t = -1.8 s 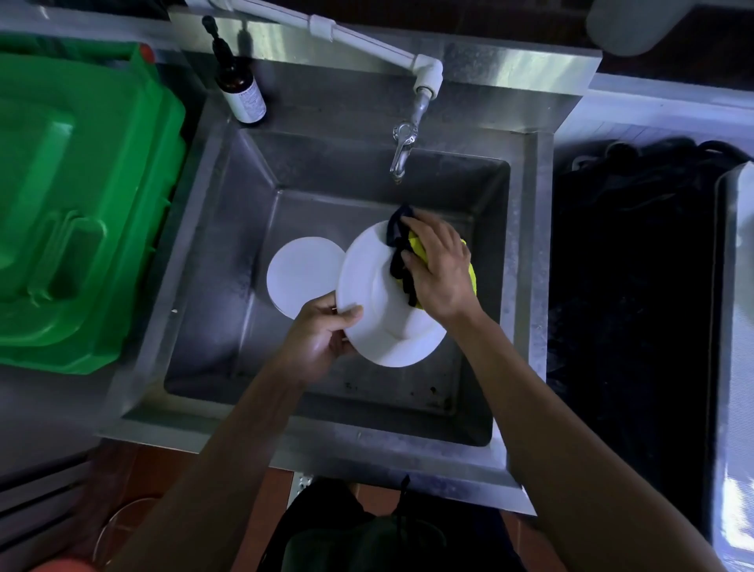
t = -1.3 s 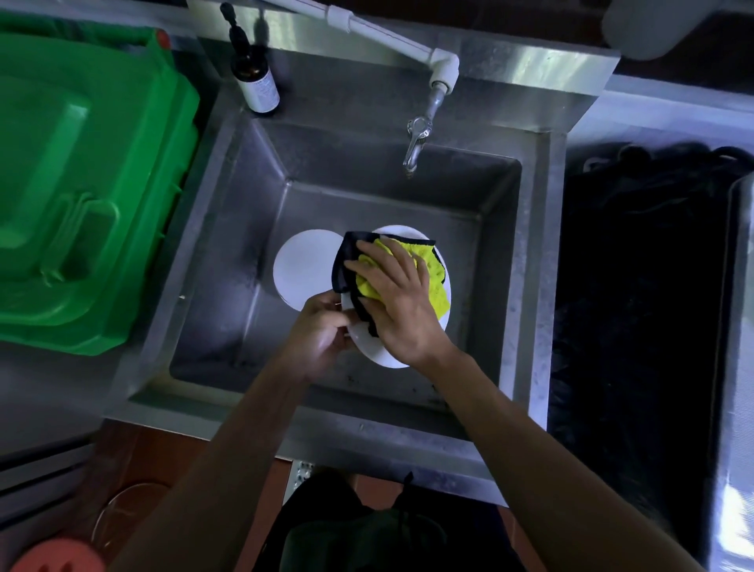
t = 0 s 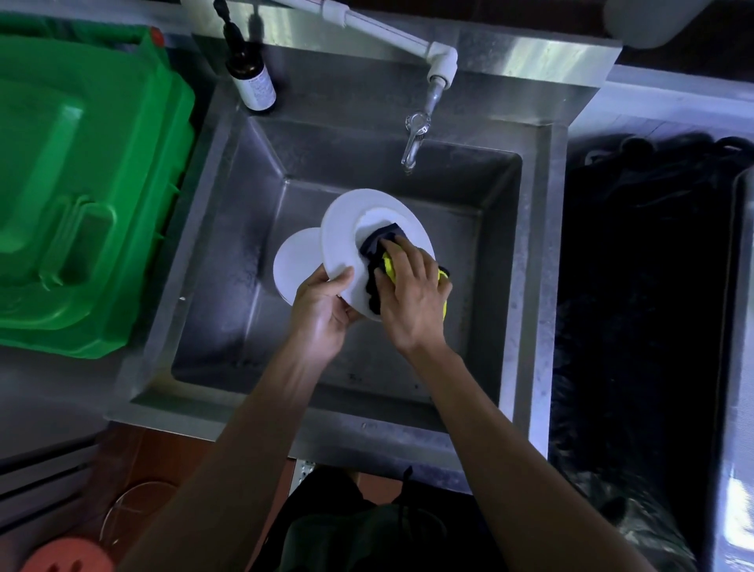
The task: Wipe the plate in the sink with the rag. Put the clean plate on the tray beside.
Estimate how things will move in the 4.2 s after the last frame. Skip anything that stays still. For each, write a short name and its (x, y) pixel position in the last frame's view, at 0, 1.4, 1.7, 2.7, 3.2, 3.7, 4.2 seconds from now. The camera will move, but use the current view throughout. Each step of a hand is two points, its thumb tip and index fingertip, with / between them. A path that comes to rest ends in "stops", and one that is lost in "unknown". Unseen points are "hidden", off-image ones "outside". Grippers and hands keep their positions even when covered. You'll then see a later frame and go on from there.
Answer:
yellow and black rag: (398, 269) (411, 259) (377, 253) (583, 322) outside outside outside
white plate: (375, 252) (358, 291) (354, 309) (511, 240) outside outside outside
left hand: (354, 271)/(360, 255) (313, 299)/(330, 284) (327, 305)/(339, 294) (469, 262)/(495, 263) outside outside outside
right hand: (380, 269)/(386, 243) (412, 253)/(412, 222) (380, 256)/(378, 221) (600, 341)/(603, 284) outside outside outside

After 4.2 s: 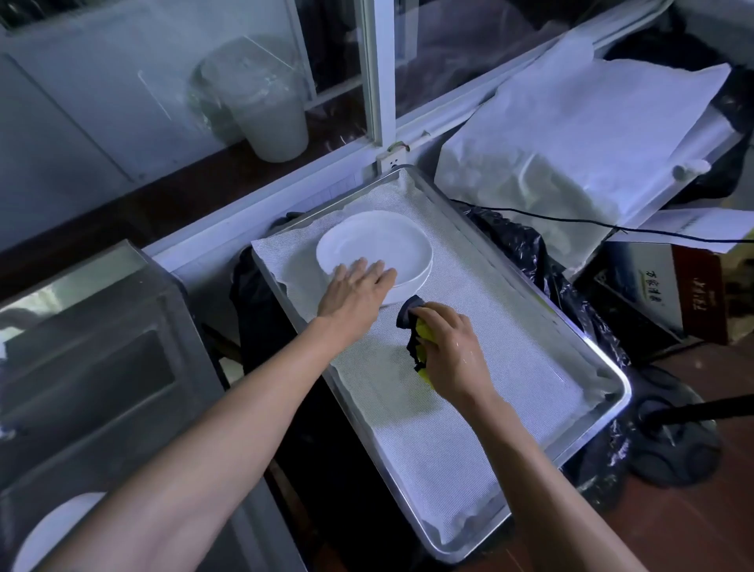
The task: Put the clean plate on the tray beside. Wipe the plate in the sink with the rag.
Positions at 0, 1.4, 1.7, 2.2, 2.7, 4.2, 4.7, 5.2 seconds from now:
yellow and black rag: (419, 335) (343, 354) (210, 410) (28, 555) outside outside outside outside
white plate: (61, 533) (61, 533) (61, 533) (61, 533) (61, 533) (59, 571) outside outside
left hand: (361, 296)/(387, 266) (296, 366)/(302, 346) (167, 460)/(182, 445) outside outside outside outside outside
right hand: (430, 342)/(415, 312) (359, 363)/(332, 333) (225, 418)/(189, 384) (44, 557)/(13, 538) outside (66, 568)/(47, 566) outside outside

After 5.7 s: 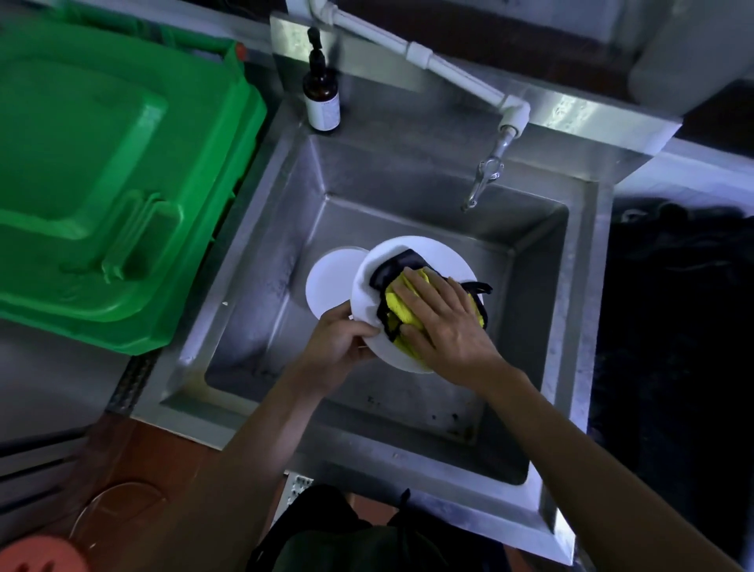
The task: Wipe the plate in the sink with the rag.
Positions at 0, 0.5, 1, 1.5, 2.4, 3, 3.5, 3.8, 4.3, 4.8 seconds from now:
yellow and black rag: (415, 301) (417, 264) (449, 275) (412, 309) (454, 280) (408, 292) (406, 268) (432, 263) (415, 301) (431, 305)
white plate: (415, 303) (434, 313) (416, 290) (413, 285) (422, 316) (424, 316) (421, 321) (409, 303) (403, 277) (394, 279)
left hand: (380, 333)/(389, 305) (390, 335)/(401, 307) (388, 326)/(390, 296) (382, 303)/(386, 291) (387, 341)/(398, 315) (387, 339)/(398, 313) (380, 342)/(391, 314) (378, 335)/(385, 307) (379, 320)/(381, 290) (365, 321)/(365, 295)
right hand: (406, 322)/(400, 282) (402, 279)/(402, 239) (440, 287)/(449, 255) (392, 317)/(402, 283) (451, 290)/(459, 258) (394, 315)/(389, 275) (391, 284)/(390, 247) (424, 272)/(431, 239) (401, 316)/(416, 284) (426, 312)/(456, 285)

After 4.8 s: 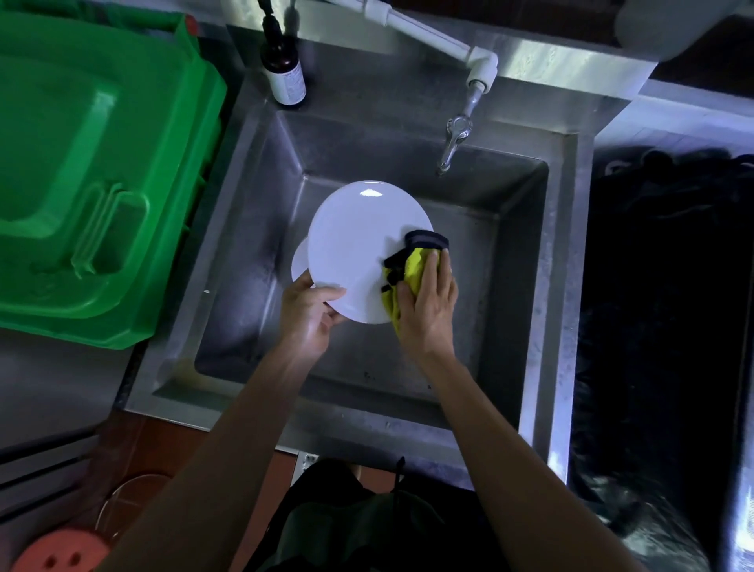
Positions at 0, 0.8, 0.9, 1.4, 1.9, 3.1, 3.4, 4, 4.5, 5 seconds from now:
yellow and black rag: (410, 274) (427, 259) (425, 258) (407, 259) (435, 251) (410, 287) (391, 274) (415, 277) (440, 256) (397, 235)
white plate: (370, 251) (373, 276) (374, 279) (371, 286) (392, 259) (358, 265) (371, 261) (375, 261) (392, 273) (397, 292)
left hand: (343, 295)/(343, 269) (329, 288)/(347, 265) (333, 286)/(352, 265) (338, 274)/(384, 272) (333, 265)/(354, 291) (343, 268)/(342, 257) (352, 271)/(360, 257) (356, 271)/(357, 259) (366, 289)/(371, 265) (377, 297)/(381, 275)
right hand: (405, 281)/(433, 252) (418, 263)/(428, 226) (417, 261)/(425, 225) (431, 274)/(410, 241) (454, 263)/(444, 236) (412, 289)/(413, 249) (386, 282)/(392, 241) (413, 286)/(419, 259) (439, 250)/(438, 237) (390, 251)/(380, 216)

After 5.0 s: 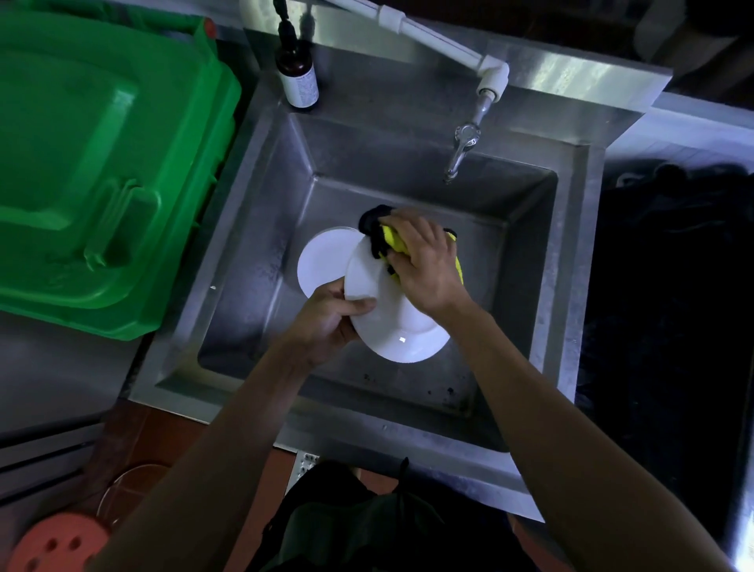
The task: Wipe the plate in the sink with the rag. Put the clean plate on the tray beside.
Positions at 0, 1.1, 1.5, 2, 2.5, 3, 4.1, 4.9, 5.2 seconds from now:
yellow and black rag: (401, 239) (396, 252) (383, 267) (393, 274) (423, 258) (418, 237) outside outside outside
white plate: (398, 296) (374, 275) (371, 260) (356, 251) (358, 266) (375, 287) outside outside outside
left hand: (378, 301)/(384, 279) (358, 291)/(365, 268) (350, 273)/(358, 255) (332, 262)/(339, 254) (320, 272)/(335, 256) (362, 286)/(375, 274) (688, 291)/outside outside outside
right hand: (393, 256)/(384, 220) (396, 267)/(405, 233) (374, 286)/(380, 249) (385, 294)/(399, 263) (421, 254)/(425, 227) (418, 247)/(422, 211) outside outside outside

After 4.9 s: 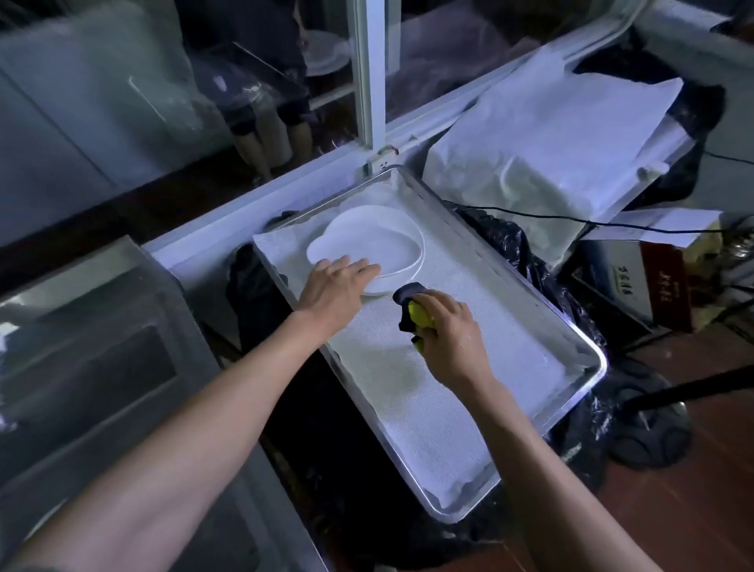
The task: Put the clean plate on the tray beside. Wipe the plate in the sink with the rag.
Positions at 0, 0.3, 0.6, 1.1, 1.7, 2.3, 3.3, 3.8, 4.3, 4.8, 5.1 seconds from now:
yellow and black rag: (416, 315) (423, 313) (417, 313) (419, 319) (380, 319) (132, 428) outside (41, 559) (59, 554) (40, 571) outside
white plate: (363, 251) (370, 243) (376, 236) (375, 244) (373, 245) (373, 245) hidden hidden hidden hidden hidden
white plate: (53, 554) (53, 554) (53, 554) (53, 554) (53, 554) (53, 554) (53, 554) (79, 548) (79, 552) outside outside
left hand: (346, 284)/(373, 265) (354, 281)/(379, 258) (361, 278)/(389, 244) (361, 294)/(386, 263) (324, 324)/(332, 305) (106, 481)/(117, 462) outside outside outside outside outside
right hand: (430, 336)/(411, 300) (433, 327)/(419, 297) (428, 329)/(416, 299) (427, 337)/(417, 308) (394, 344)/(374, 308) (160, 449)/(126, 412) outside (63, 564)/(34, 557) (79, 556)/(50, 551) outside outside

